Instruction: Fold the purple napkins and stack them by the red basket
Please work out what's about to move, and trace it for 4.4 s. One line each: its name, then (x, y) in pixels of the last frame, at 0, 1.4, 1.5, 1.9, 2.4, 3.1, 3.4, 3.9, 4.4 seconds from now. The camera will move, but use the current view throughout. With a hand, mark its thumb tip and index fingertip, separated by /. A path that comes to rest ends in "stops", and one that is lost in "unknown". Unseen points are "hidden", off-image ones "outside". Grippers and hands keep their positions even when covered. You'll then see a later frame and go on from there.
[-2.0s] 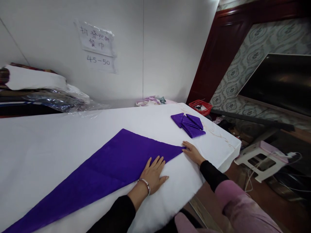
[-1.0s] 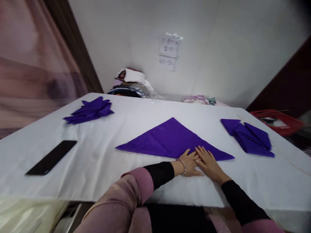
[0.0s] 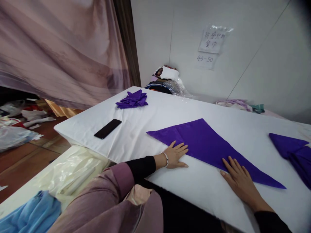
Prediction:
purple cloth napkin: (205, 143) (199, 137) (198, 137) (199, 136) (195, 139) (192, 136) (192, 135) (191, 134) (193, 132)
left hand: (189, 167)/(190, 150) (159, 134)/(157, 135) (159, 134)/(157, 135) (157, 132)/(156, 134) (159, 132)/(158, 133) (158, 133)/(157, 135) (158, 132)/(157, 134) (158, 132)/(157, 133) (160, 131)/(160, 130)

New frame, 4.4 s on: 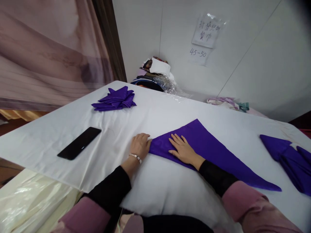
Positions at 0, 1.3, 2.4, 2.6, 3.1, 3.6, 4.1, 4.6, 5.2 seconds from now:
purple cloth napkin: (197, 148) (203, 151) stops
left hand: (153, 140)/(153, 138) (164, 162)/(158, 145) (137, 144)/(137, 146) (136, 144)/(137, 146) (176, 168)/(177, 150) (176, 165)/(175, 149) (173, 161)/(172, 147) (173, 159)/(173, 145) (200, 177)/(198, 158)
right hand: (170, 151)/(169, 139) (183, 178)/(179, 161) unknown

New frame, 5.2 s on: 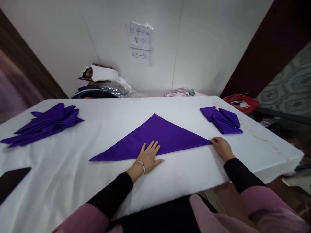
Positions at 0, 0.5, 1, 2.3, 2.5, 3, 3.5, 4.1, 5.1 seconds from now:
right hand: (211, 140)/(211, 140) (170, 149)/(170, 151) (208, 144)/(207, 144) unknown

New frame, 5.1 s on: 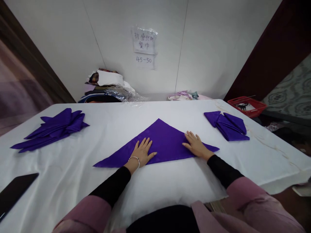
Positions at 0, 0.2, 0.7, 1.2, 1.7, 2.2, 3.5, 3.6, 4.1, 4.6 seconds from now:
right hand: (182, 144)/(183, 135) (172, 157)/(171, 143) (202, 150)/(202, 141) (191, 150)/(190, 141) (187, 154)/(185, 145) (217, 149)/(215, 142) (176, 169)/(171, 158) stops

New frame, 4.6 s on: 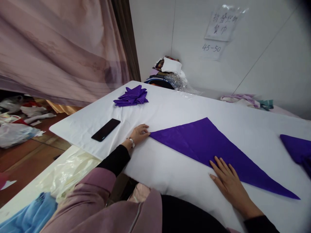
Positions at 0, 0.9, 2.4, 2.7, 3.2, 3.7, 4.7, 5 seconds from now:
purple cloth napkin: (210, 145) (210, 145) (207, 143) (203, 142) (189, 141) (209, 145) (206, 141) (210, 142)
left hand: (150, 133)/(148, 135) (146, 132)/(147, 132) (157, 133)/(154, 132) (153, 134)/(150, 136) (148, 146)/(139, 147) (181, 145)/(172, 147) (181, 122)/(186, 121) (184, 120)/(184, 120)

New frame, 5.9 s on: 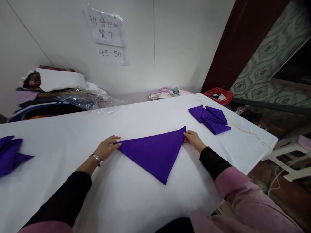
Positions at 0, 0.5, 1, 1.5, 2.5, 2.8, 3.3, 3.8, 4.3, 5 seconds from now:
left hand: (122, 143)/(119, 146) (121, 143)/(119, 144) (120, 143)/(118, 143) (172, 164)/(171, 149) (176, 167)/(174, 152) unknown
right hand: (183, 133)/(184, 136) (185, 133)/(186, 136) (186, 133)/(185, 135) (185, 133)/(186, 134) (174, 147)/(172, 136) (178, 137)/(178, 128) (174, 138)/(173, 129) (168, 148)/(166, 138) unknown

